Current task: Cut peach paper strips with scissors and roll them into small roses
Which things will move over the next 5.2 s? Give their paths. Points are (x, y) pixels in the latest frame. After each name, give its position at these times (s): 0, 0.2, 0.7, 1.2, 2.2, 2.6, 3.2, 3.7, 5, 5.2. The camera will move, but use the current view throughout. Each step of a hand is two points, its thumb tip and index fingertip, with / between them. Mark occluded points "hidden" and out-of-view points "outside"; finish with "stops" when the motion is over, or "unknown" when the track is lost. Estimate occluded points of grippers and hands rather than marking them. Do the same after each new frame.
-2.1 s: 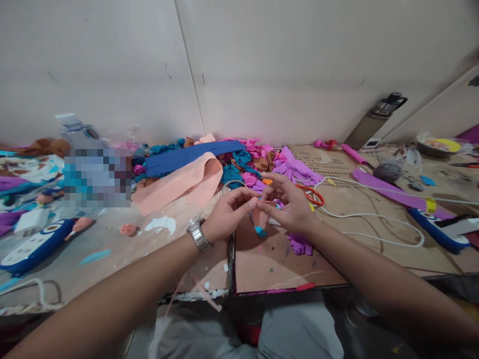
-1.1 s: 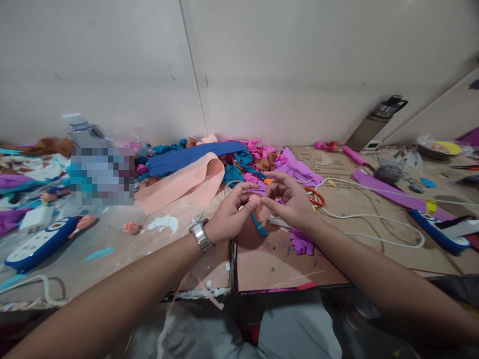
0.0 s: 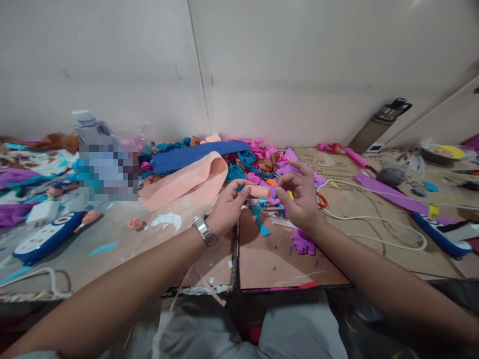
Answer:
left hand: (254, 186)/(254, 186) (253, 185)/(252, 187) (253, 188)/(251, 186) (262, 201)/(263, 195) (264, 204)/(263, 173) (263, 199)/(263, 191) (263, 197)/(263, 191) (261, 198)/(263, 191) (264, 203)/(265, 190) (264, 204)/(264, 190)
right hand: (273, 192)/(285, 163) (266, 201)/(279, 169) (273, 193)/(281, 167) (266, 196)/(280, 165) (263, 202)/(273, 168) (264, 199)/(273, 168) (269, 197)/(272, 175) (274, 191)/(272, 189) (264, 196)/(268, 198) (264, 197)/(268, 198)

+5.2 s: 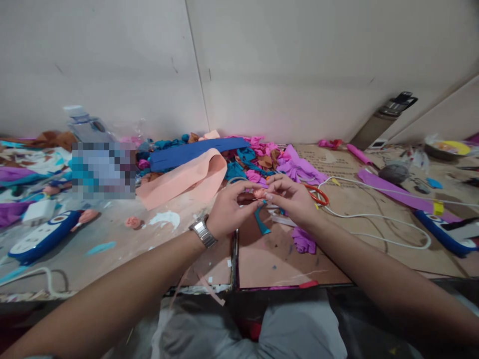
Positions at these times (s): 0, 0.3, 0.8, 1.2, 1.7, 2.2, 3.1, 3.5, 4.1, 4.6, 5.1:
left hand: (264, 202)/(264, 188) (263, 201)/(264, 188) (260, 199)/(259, 188) (265, 202)/(263, 191) (264, 200)/(264, 192) (257, 188)/(256, 185) (260, 189)/(257, 188) (261, 190)/(257, 187) (259, 188)/(256, 186) (260, 189)/(257, 188) (261, 194)/(258, 190)
right hand: (264, 195)/(267, 195) (263, 195)/(267, 196) (264, 197)/(270, 179) (262, 197)/(268, 179) (263, 197)/(268, 179) (261, 201)/(272, 170) (266, 192)/(274, 174) (267, 190)/(276, 173) (265, 194)/(274, 170) (267, 190)/(274, 173) (266, 191)/(272, 177)

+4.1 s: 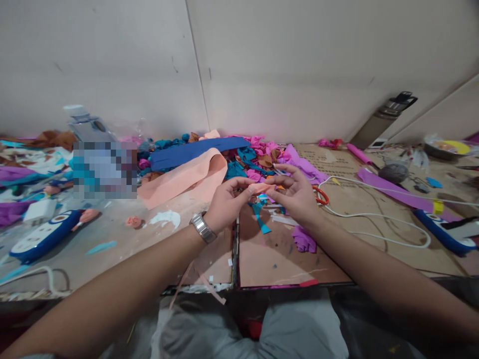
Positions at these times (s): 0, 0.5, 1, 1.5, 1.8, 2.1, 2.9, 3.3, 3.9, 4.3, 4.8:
left hand: (260, 187)/(257, 185) (261, 188)/(258, 187) (262, 194)/(258, 190) (260, 197)/(260, 192) (263, 195)/(261, 188) (261, 190)/(261, 186) (260, 189)/(260, 188) (264, 193)/(263, 189) (263, 197)/(264, 190) (262, 200)/(268, 197) (258, 202)/(269, 203)
right hand: (266, 193)/(274, 169) (268, 189)/(275, 172) (267, 190)/(272, 176) (266, 193)/(272, 179) (265, 192)/(273, 174) (263, 200)/(269, 174) (267, 194)/(270, 178) (266, 190)/(271, 174) (265, 192)/(271, 175) (267, 193)/(273, 173) (268, 196)/(270, 177)

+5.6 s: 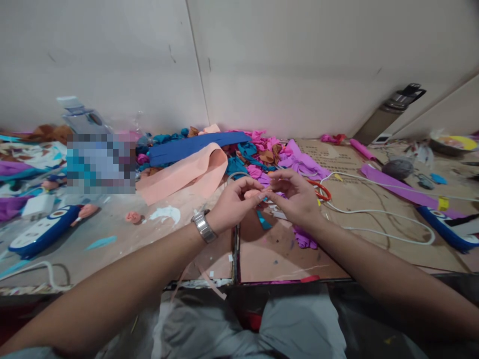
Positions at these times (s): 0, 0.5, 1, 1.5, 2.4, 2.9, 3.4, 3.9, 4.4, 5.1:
left hand: (271, 194)/(264, 190) (261, 199)/(261, 197) (263, 194)/(257, 196) (263, 197)/(263, 200) (259, 199)/(258, 198) (261, 197)/(258, 199) (264, 198)/(258, 198) (260, 200)/(259, 203) (258, 201)/(261, 199) (265, 199)/(265, 183)
right hand: (264, 194)/(269, 178) (262, 195)/(268, 175) (264, 198)/(265, 180) (268, 204)/(262, 192) (262, 195)/(269, 179) (264, 198)/(260, 191) (261, 198)/(266, 185) (263, 196)/(270, 178) (264, 199)/(268, 180) (267, 191)/(273, 175)

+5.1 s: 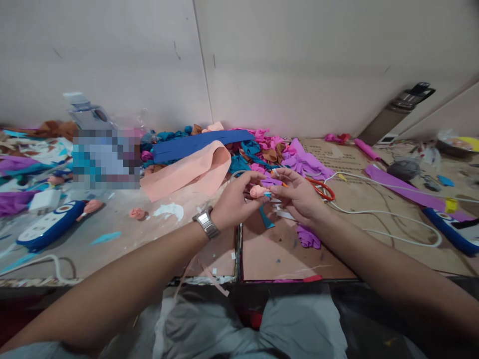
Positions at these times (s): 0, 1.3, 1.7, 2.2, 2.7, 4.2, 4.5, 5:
peach paper strip rose: (257, 191) (269, 178) (267, 177) (267, 178) (265, 179) (270, 178) stops
left hand: (269, 197)/(268, 181) (270, 190)/(267, 188) (268, 192)/(265, 191) (266, 192)/(264, 190) (268, 191)/(264, 192) (268, 189)/(264, 190) (269, 188)/(263, 191) (268, 190)/(263, 198)
right hand: (271, 190)/(277, 173) (266, 189)/(268, 192) stops

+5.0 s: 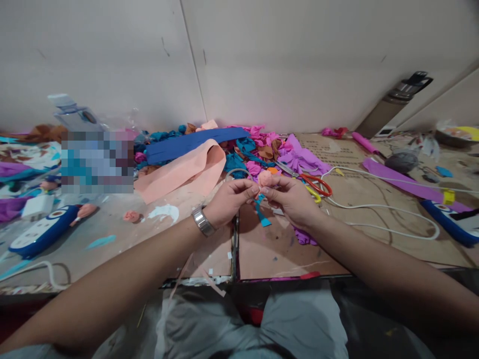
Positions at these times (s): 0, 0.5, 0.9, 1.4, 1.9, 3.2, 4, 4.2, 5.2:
peach paper strip rose: (265, 179) (264, 190) (263, 188) (262, 188) (257, 184) stops
left hand: (262, 188)/(258, 196) (262, 196)/(258, 207) (265, 190)/(264, 183) (265, 191)/(269, 184) (254, 180)/(263, 187) (258, 180)/(263, 177) (259, 181)/(264, 182) (256, 179)/(264, 182) (263, 189)/(261, 178)
right hand: (260, 191)/(263, 188) (258, 202)/(266, 201) (262, 192)/(266, 192) (267, 187)/(265, 189) (268, 189)/(262, 187) (270, 182)/(266, 179) (264, 188)/(260, 188) (262, 192)/(260, 194) (264, 189)/(257, 178)

